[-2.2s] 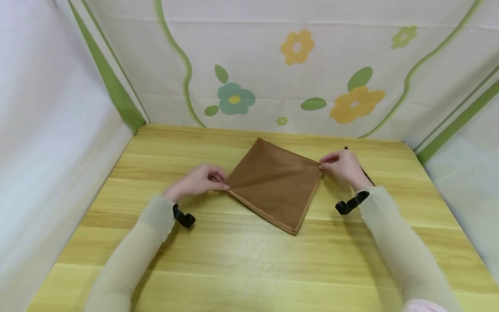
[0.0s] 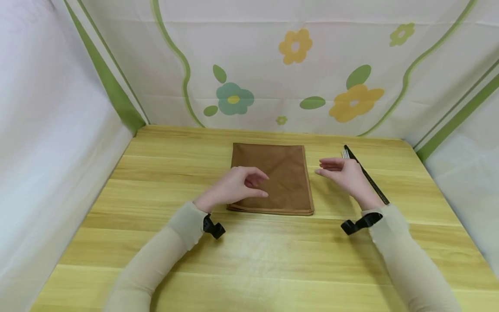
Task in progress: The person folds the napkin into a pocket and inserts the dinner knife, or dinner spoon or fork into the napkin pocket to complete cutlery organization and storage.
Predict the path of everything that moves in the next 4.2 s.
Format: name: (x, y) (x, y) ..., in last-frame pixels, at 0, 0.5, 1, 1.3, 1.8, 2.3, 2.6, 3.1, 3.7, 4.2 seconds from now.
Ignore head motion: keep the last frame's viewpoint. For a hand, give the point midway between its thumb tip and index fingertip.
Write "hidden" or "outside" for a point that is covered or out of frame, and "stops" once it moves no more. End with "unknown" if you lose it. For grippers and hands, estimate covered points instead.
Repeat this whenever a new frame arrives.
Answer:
left hand: (268, 189) (294, 206) (309, 211) (308, 211) (309, 208) (307, 204) (307, 204) (304, 201) (278, 167) (241, 139)
right hand: (320, 166) (323, 194) (319, 208) (318, 209) (314, 206) stops

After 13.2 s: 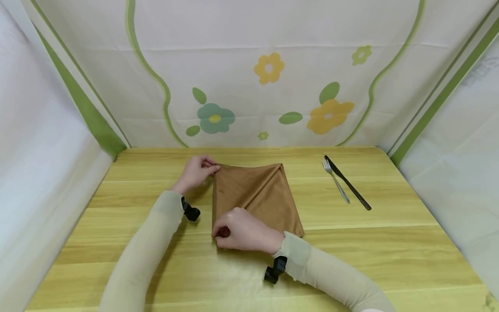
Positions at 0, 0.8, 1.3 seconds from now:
brown cloth napkin: (253, 198) (239, 195) hidden
left hand: (217, 167) (205, 154) unknown

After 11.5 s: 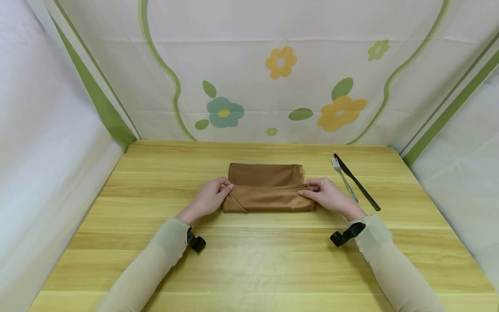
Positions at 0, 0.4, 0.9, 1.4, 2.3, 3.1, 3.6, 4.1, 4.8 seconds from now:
left hand: (232, 189) (233, 190) (232, 187) (233, 183) (234, 182) (235, 163) (239, 162) stops
right hand: (301, 193) (305, 196) (301, 189) (302, 188) (302, 184) (303, 170) (299, 164) stops

